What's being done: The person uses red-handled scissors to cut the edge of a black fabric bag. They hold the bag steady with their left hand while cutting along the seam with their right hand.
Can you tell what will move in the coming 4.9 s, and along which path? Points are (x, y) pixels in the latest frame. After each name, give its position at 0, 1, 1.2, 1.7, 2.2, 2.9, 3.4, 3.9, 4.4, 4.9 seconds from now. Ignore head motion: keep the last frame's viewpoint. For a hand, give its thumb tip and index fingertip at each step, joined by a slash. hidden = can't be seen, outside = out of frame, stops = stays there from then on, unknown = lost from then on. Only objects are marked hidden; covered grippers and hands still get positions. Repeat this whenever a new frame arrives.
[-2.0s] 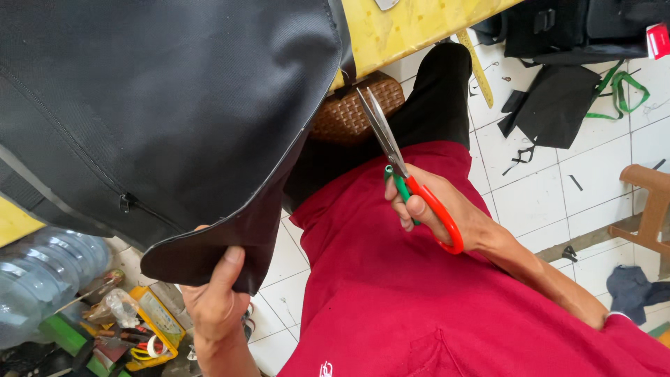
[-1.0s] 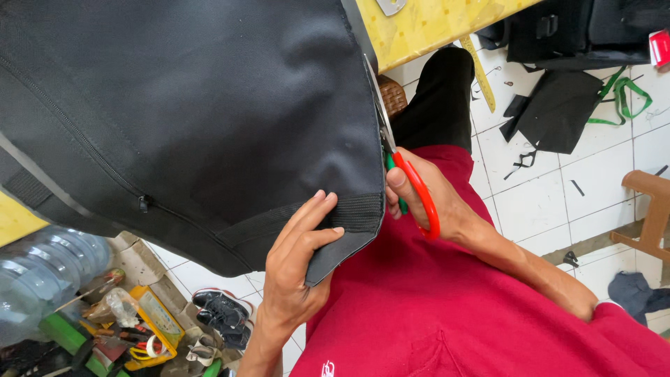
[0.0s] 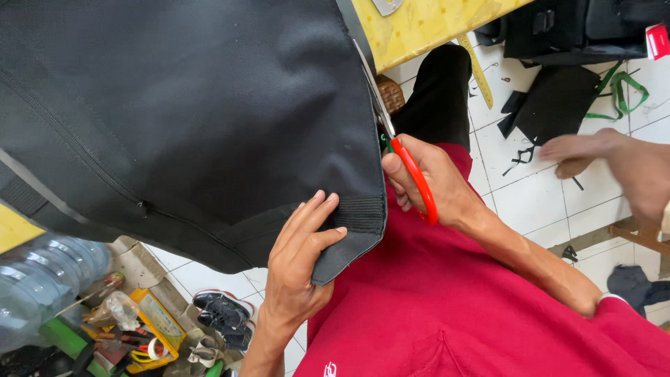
red and green handled scissors: (394, 139) (394, 132) (393, 128) (391, 123) (387, 118) (384, 115) (385, 113) (382, 105) stops
black fabric bag: (204, 115) (210, 125) (211, 125) (212, 126) (211, 128) (206, 130) (209, 126) (206, 125) (175, 121) (170, 121)
left hand: (336, 245)/(345, 234) (343, 248)/(344, 235) (340, 249)/(343, 235) (334, 251)/(341, 235) (336, 251)/(338, 237) (339, 254)/(338, 240) (338, 254)/(338, 241) (332, 253)/(338, 243) (221, 217)/(207, 193) (222, 205)/(215, 187)
right hand: (383, 156)/(401, 177) (384, 150)/(403, 171) (382, 146)/(401, 170) (380, 142)/(399, 164) (378, 136)/(396, 159) (376, 135)/(391, 158) (376, 133)/(394, 157) (373, 125)/(391, 149) (380, 120)/(380, 146) (380, 118)/(377, 143)

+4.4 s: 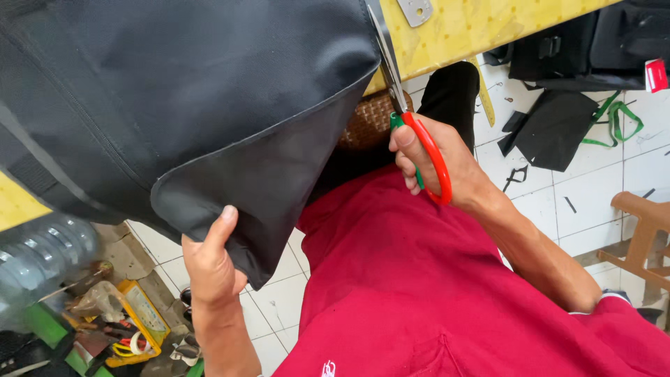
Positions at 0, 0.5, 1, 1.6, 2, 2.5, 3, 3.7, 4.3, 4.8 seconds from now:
black fabric bag: (194, 110) (189, 110) (209, 115) (213, 118) (215, 120) (216, 119) (219, 111) (219, 113) (219, 117) (219, 120)
left hand: (231, 209)/(218, 184) (232, 197)/(226, 179) (305, 248)/(319, 241) (307, 255)/(322, 243) (305, 257)/(321, 245) (308, 259)/(322, 245) (303, 262)/(321, 252) (303, 267)/(323, 254) (308, 270)/(324, 263) (305, 274)/(324, 265)
right hand: (397, 126)/(393, 152) (397, 124)/(389, 149) (398, 133)/(397, 155) (393, 133)/(402, 154) (397, 137)/(399, 158) (393, 134)/(400, 154) (389, 129)/(400, 153) (389, 127)/(402, 152) (383, 124)/(397, 147) (382, 126)/(397, 148)

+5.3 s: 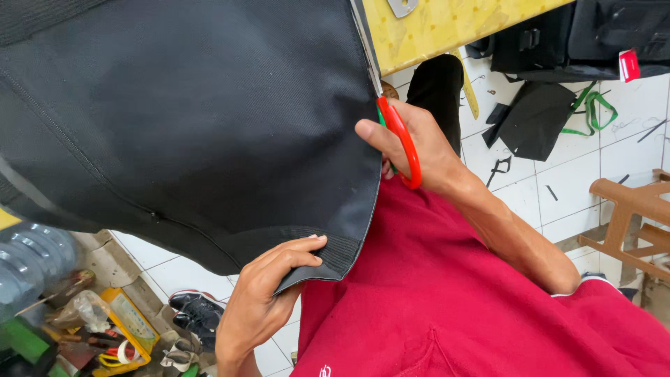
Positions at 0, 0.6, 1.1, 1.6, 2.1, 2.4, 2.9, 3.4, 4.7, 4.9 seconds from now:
red and green handled scissors: (381, 98) (404, 115) (407, 121) (405, 117) (404, 108) (401, 105) (400, 102) (403, 141) (400, 122) (399, 124)
black fabric bag: (201, 117) (178, 103) (197, 99) (205, 83) (213, 81) (212, 84) (206, 92) (227, 97) (237, 88) (234, 89)
left hand: (297, 277)/(319, 263) (310, 95)/(300, 43) (315, 37)/outside (313, 33)/outside (309, 32)/outside (308, 34)/outside (313, 42)/outside (313, 46)/(309, 13) (309, 42)/(310, 16) (309, 42)/(310, 15)
right hand: (359, 124)/(384, 141) (379, 148)/(400, 168) (396, 139)/(403, 154) (394, 133)/(406, 155) (394, 122)/(404, 146) (389, 119)/(404, 142) (388, 119)/(406, 139) (393, 155)/(391, 166) (388, 135)/(396, 157) (385, 136)/(397, 158)

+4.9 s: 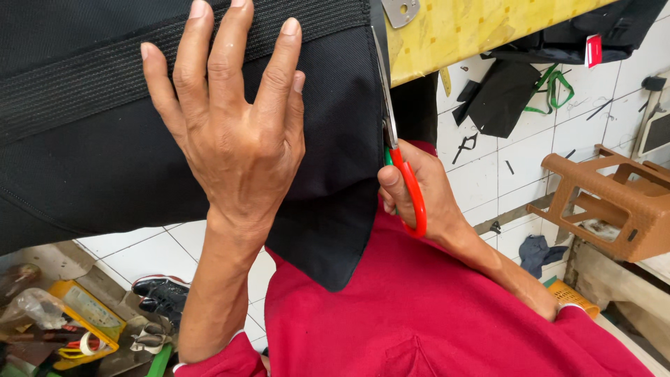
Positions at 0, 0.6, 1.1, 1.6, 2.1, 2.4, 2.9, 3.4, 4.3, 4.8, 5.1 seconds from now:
red and green handled scissors: (395, 150) (393, 144) (394, 146) (398, 134) (399, 126) (400, 123) (398, 117) (398, 121) (399, 141) (402, 147) (402, 146)
black fabric bag: (199, 124) (170, 112) (168, 114) (174, 110) (175, 102) (175, 103) (174, 103) (173, 114) (185, 116) (198, 127) (194, 129)
left hand: (294, 63)/(295, 27) (297, 71)/(300, 34) (301, 87)/(308, 51) (300, 83)/(307, 49) (298, 83)/(306, 48) (299, 83)/(304, 48) (299, 84)/(304, 46) (308, 100)/(314, 66) (322, 35)/outside (318, 39)/outside (316, 37)/outside
right hand: (382, 170)/(389, 182) (380, 165)/(391, 182) (381, 167)/(391, 184) (383, 154)/(393, 176) (383, 147)/(392, 167) (383, 143)/(395, 162) (380, 137)/(396, 160) (381, 141)/(395, 165) (384, 160)/(391, 178) (388, 166)/(395, 181) (385, 166)/(395, 181)

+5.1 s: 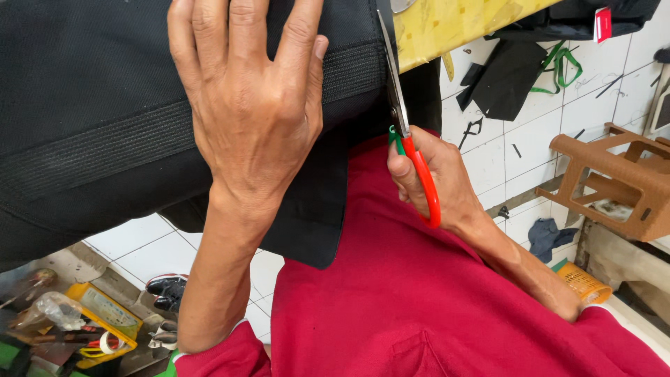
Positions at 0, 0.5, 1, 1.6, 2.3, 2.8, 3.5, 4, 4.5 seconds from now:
red and green handled scissors: (406, 137) (404, 132) (404, 121) (402, 113) (403, 95) (405, 84) (410, 78) (427, 75) (435, 65)
black fabric bag: (194, 131) (196, 131) (189, 131) (178, 126) (151, 119) (128, 116) stops
right hand: (390, 159)/(400, 173) (387, 152)/(399, 170) (388, 142)/(399, 161) (386, 133)/(396, 153) (384, 114)/(404, 145) (395, 103)/(397, 133) (397, 99)/(405, 132) (419, 94)/(420, 128) (422, 87)/(441, 119)

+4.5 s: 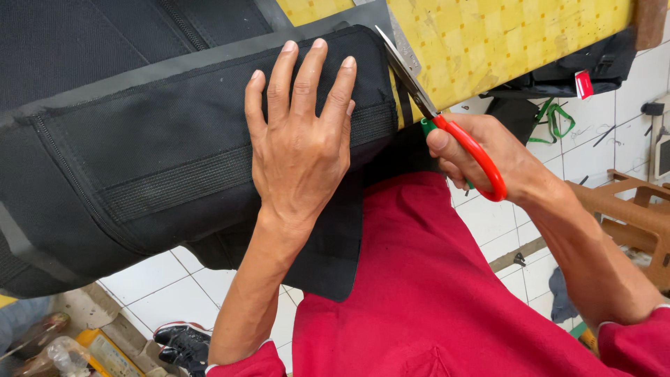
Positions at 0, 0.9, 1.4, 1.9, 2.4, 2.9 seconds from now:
red and green handled scissors: (435, 118) (450, 94) (459, 79) (460, 65) (466, 50) (515, 27)
black fabric bag: (211, 155) (211, 155) (206, 156) (208, 156) (208, 156) (204, 172)
left hand: (344, 96)/(351, 63) (343, 98)/(350, 65) (340, 99)/(348, 67) (341, 100)/(350, 68) (342, 100)/(349, 68) (329, 102)/(341, 79)
right hand: (427, 134)/(444, 159) (444, 115)/(480, 145) (454, 102)/(506, 119) (457, 90)/(515, 97) (473, 84)/(514, 78) (502, 79)/(546, 59)

